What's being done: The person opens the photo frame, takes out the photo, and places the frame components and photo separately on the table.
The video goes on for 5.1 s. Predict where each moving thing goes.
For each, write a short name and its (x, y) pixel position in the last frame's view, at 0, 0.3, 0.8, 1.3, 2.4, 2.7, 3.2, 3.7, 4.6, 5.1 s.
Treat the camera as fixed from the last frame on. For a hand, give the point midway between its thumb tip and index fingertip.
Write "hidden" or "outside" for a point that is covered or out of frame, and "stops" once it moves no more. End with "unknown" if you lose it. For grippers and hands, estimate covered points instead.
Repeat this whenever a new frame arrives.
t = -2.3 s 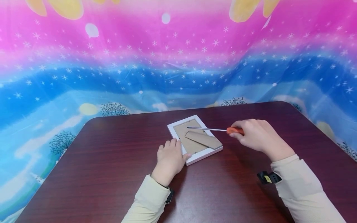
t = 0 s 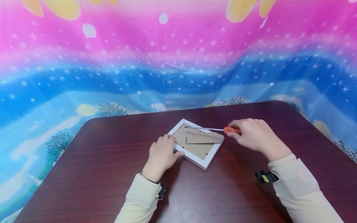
white photo frame: (195, 142) (195, 143) (195, 144) (196, 143) (198, 140) (198, 140) (205, 139) stops
left hand: (181, 146) (179, 144) (178, 152) (180, 152) (182, 152) (183, 153) (188, 153) stops

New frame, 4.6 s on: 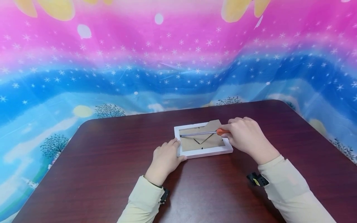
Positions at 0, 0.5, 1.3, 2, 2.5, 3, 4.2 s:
orange-handled screwdriver: (219, 132) (219, 132) (205, 121) (180, 130) (186, 125) (199, 117) (228, 124)
right hand: (224, 132) (224, 132) (215, 122) (186, 119) (197, 118) (209, 117) (231, 123)

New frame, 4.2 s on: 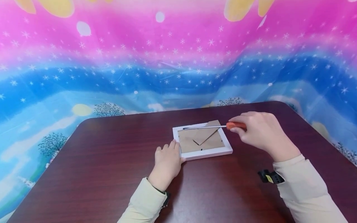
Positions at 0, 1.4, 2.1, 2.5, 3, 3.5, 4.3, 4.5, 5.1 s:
white photo frame: (201, 140) (199, 143) (199, 143) (198, 142) (197, 141) (198, 142) (195, 143) (194, 144) (201, 143)
left hand: (183, 151) (181, 149) (186, 155) (189, 158) (189, 154) (181, 149) (182, 158) (183, 157) (189, 160)

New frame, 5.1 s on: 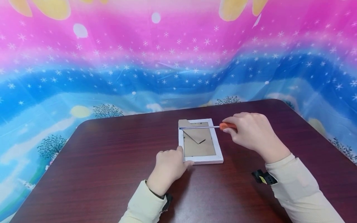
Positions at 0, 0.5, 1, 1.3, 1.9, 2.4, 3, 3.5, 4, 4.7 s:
orange-handled screwdriver: (222, 126) (222, 127) (222, 127) (222, 128) (224, 131) (223, 132) (223, 132) (219, 128) (201, 123) (198, 123)
left hand: (188, 159) (189, 152) stops
right hand: (226, 125) (225, 126) (226, 126) (226, 128) (229, 131) (228, 133) (229, 132) (225, 128) (212, 120) (182, 123)

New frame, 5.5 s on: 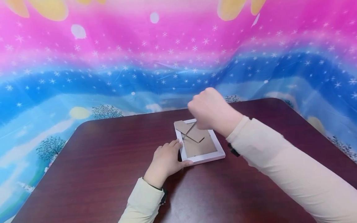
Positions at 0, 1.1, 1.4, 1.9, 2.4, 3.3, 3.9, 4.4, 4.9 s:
orange-handled screwdriver: (195, 123) (222, 129) (223, 130) (223, 131) (225, 128) (234, 116) (234, 115) (232, 116) (231, 117)
right hand: (203, 117) (227, 130) (227, 130) (227, 131) (229, 129) (240, 117) (240, 116) (238, 117) (237, 118)

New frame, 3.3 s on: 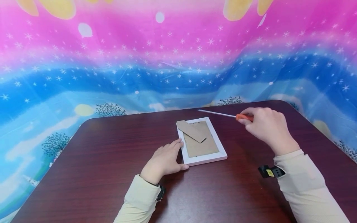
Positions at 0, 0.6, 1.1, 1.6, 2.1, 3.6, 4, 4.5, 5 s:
white photo frame: (201, 141) (200, 140) (197, 140) (196, 141) (196, 141) (195, 142) (195, 142) (195, 143) (195, 145)
orange-handled screwdriver: (238, 117) (238, 116) (236, 118) (235, 118) (235, 119) (232, 120) stops
left hand: (188, 154) (188, 155) (188, 157) (186, 155) (186, 151) (187, 149) (180, 143) (180, 146) (180, 151)
right hand: (243, 118) (244, 118) (242, 119) (241, 120) (241, 120) (238, 123) stops

